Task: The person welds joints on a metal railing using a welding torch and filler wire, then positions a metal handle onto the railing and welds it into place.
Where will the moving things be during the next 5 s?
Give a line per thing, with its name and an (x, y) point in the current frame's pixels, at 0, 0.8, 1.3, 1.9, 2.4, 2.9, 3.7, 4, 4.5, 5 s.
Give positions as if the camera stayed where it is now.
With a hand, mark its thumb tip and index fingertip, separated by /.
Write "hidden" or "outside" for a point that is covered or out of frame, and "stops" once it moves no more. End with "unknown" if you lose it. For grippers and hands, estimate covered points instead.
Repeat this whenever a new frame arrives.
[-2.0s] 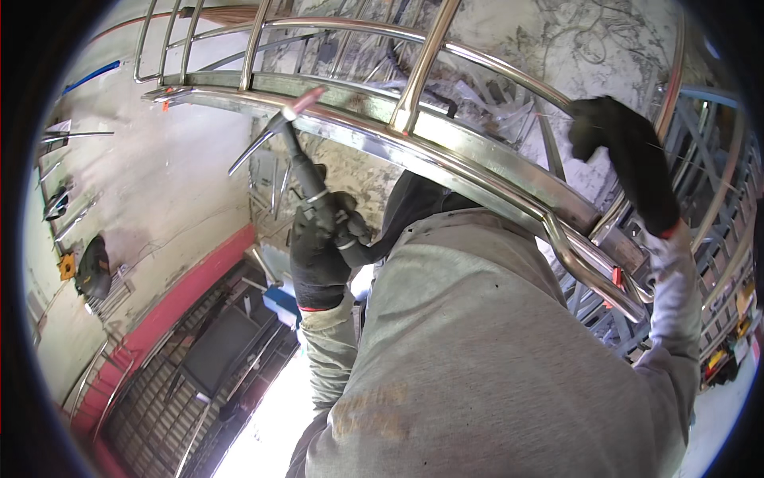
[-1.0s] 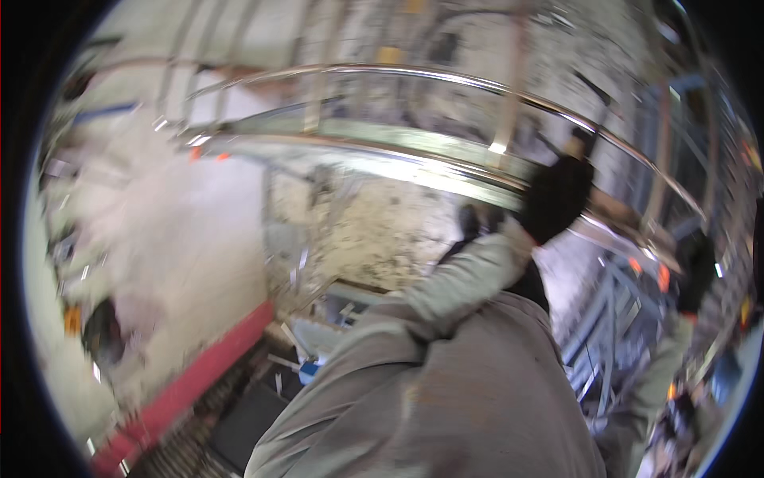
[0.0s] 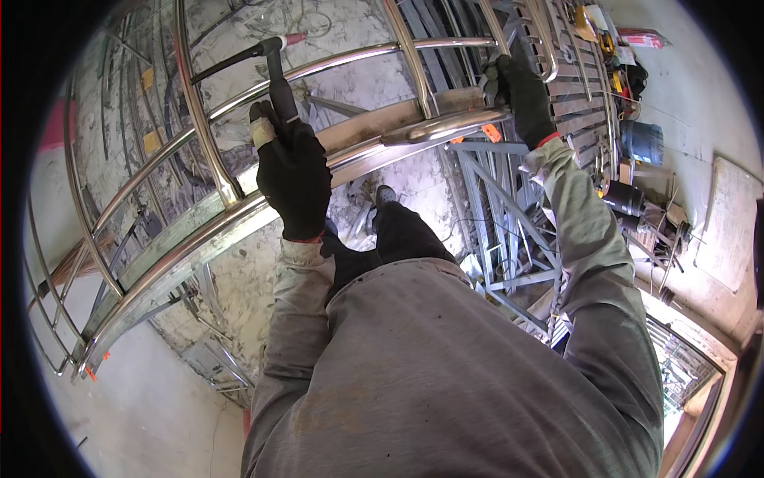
black TIG welding torch with pink nozzle: (282, 96) (237, 121) (233, 132) (241, 128) (240, 128) (238, 126) (235, 116) (277, 193) (406, 159) (388, 124)
thin metal filler wire: hidden (542, 111) hidden hidden hidden hidden (514, 92) (513, 95) (513, 99) (512, 106)
left hand: (298, 128)/(263, 106) (256, 142)/(228, 141) (253, 144)/(221, 149) (257, 146)/(241, 150) (260, 144)/(236, 151) (258, 143)/(237, 148) (258, 135)/(244, 143) (322, 211)/(299, 203) (430, 181)/(395, 191) (398, 123)/(354, 117)
right hand: (503, 63)/(487, 64) (476, 110)/(452, 114) (471, 84)/(453, 71) (452, 94)/(435, 91) (453, 116)/(433, 90) (451, 114)/(436, 93) (459, 87)/(434, 77) (487, 75)/(457, 71) (469, 116)/(449, 111) (467, 125)/(447, 114)

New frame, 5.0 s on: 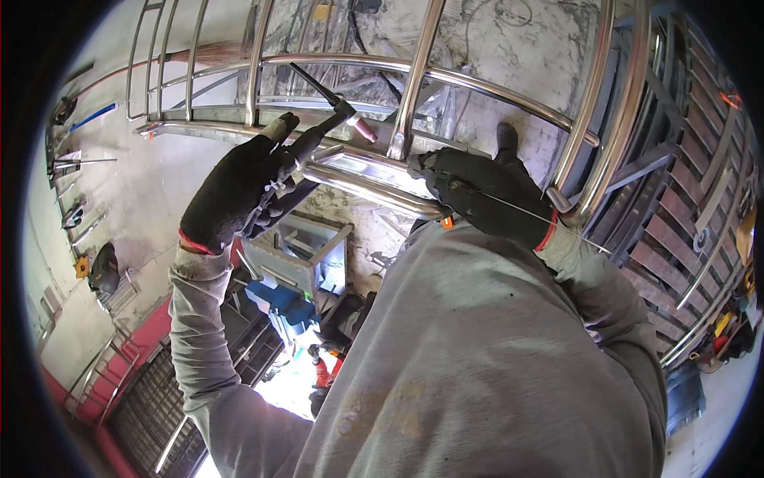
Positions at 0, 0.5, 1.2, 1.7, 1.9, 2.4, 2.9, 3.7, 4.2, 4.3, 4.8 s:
black TIG welding torch with pink nozzle: (308, 141) (313, 142) (287, 122) (303, 240) (350, 235) (367, 215) (330, 194) (336, 171) (332, 174) stops
thin metal filler wire: (532, 215) (522, 217) (528, 214) (535, 217) (539, 219) (544, 221) (539, 254) (507, 286) (503, 282) (504, 284) (497, 287)
left hand: (288, 148)/(297, 122) (294, 150)/(311, 151) (265, 140)/(274, 117) (290, 266)/(288, 234) (332, 260)/(333, 228) (344, 234)/(357, 225) (323, 217)/(320, 195) (317, 217)/(311, 193) (310, 236)/(311, 231) (311, 241)/(310, 230) (315, 233)/(314, 229)
right hand: (453, 190)/(441, 165) (434, 190)/(423, 178) (455, 188)/(440, 162) (475, 181)/(464, 157) (483, 178)/(469, 149) (497, 180)/(488, 146) (441, 200)/(424, 187) (411, 217)/(414, 191) (412, 224)/(411, 197) (418, 230)/(405, 196) (417, 226)/(406, 193)

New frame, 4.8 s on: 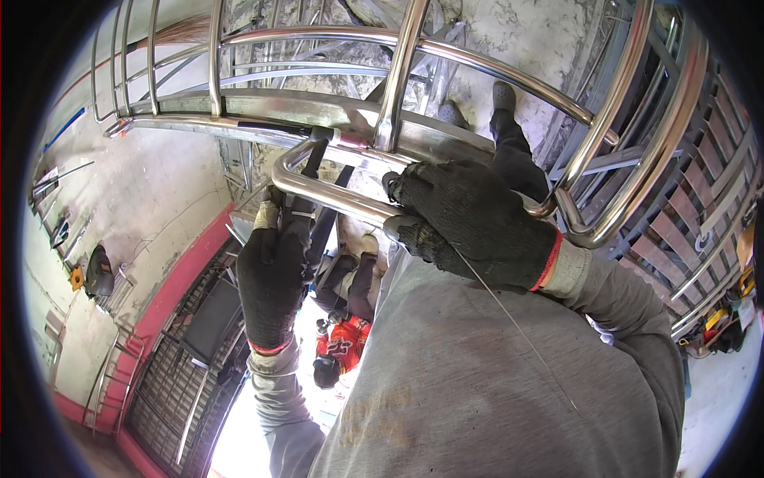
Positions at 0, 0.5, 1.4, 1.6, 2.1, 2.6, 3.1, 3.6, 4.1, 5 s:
black TIG welding torch with pink nozzle: (310, 167) (313, 170) (308, 173) (302, 186) (315, 257) (167, 209) (283, 138) (298, 134) stops
thin metal filler wire: (495, 299) (491, 297) (493, 300) (517, 290) (512, 297) (494, 293) (474, 284) (458, 265) stops
left hand: (300, 235)/(298, 230) (298, 244)/(297, 223) (294, 236)/(288, 222) (279, 234)/(272, 211) (286, 287)/(285, 258) (159, 259)/(149, 217) (253, 167)/(255, 138) (271, 161)/(275, 141) (274, 167)/(276, 148) (272, 152)/(279, 150)
right hand: (411, 229)/(396, 192) (405, 233)/(398, 191) (404, 228)/(399, 189) (412, 211)/(403, 179) (417, 217)/(399, 183) (399, 227)/(396, 190) (397, 231)/(389, 183) (393, 226)/(391, 187) stops

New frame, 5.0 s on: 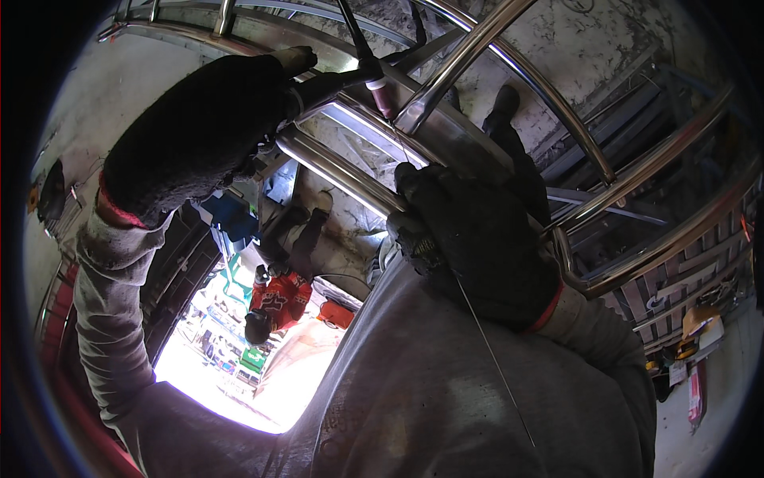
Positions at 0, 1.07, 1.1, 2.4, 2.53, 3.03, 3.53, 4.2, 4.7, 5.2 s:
thin metal filler wire: (462, 287) (459, 290) (463, 287) (455, 292) (459, 290) (488, 287) (490, 280) (488, 266) (489, 278) (472, 280)
left hand: (285, 98)/(290, 97) (290, 126)/(321, 93) (290, 119)/(308, 94) (281, 130)/(316, 83) (300, 109)/(315, 76) (264, 134)/(299, 102) (257, 157)/(271, 117) (255, 130)/(274, 106) (243, 146)/(262, 120) (266, 134)/(291, 109)
right hand: (398, 223)/(412, 189) (411, 244)/(410, 207) (412, 239)/(412, 201) (405, 226)/(411, 178) (411, 230)/(409, 174) (438, 214)/(428, 181) (426, 224)/(425, 192) (435, 210)/(431, 181) (427, 211)/(432, 187) (406, 232)/(423, 184)

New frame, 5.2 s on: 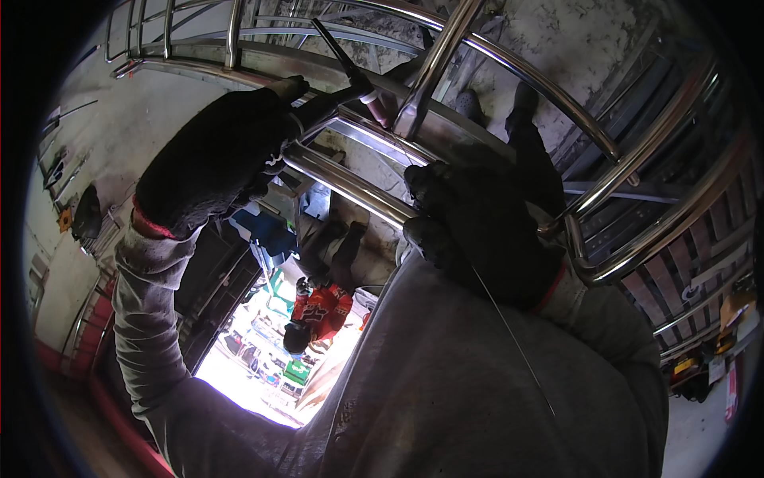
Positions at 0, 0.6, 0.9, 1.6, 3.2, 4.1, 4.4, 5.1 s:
thin metal filler wire: (476, 272) (479, 276) (484, 282) (489, 280) (496, 271) (502, 268) stops
left hand: (276, 152)/(295, 128) (295, 124)/(303, 110) (267, 161)/(296, 131) (275, 163)/(310, 122) (269, 167)/(304, 126) (286, 153)/(311, 127) (291, 138)/(295, 110) (279, 181)/(299, 139)
right hand: (408, 229)/(421, 183) (413, 231)/(421, 202) (408, 224)/(420, 195) (419, 211)/(426, 189) (431, 195)/(429, 167) (442, 200)/(434, 171) (431, 192)/(421, 167) (433, 186)/(422, 159)

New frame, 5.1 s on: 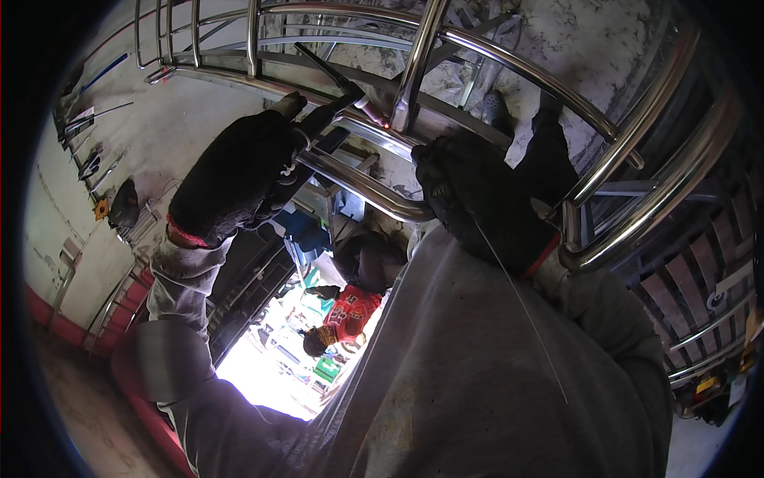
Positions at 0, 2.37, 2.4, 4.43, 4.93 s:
black TIG welding torch with pink nozzle: (319, 119) (327, 124) (329, 122) (352, 207) (351, 197)
thin metal filler wire: (497, 257) (511, 252) (510, 251) (597, 218) hidden
left hand: (287, 174)/(300, 138) (300, 166)/(318, 129) (302, 163)/(323, 124) (361, 235)/(349, 212) (362, 226)/(372, 220)
right hand: (430, 178)/(419, 152) (434, 167)/(429, 176) (439, 158)/(432, 174) (470, 132)/(468, 132) (338, 25)/(371, 37)

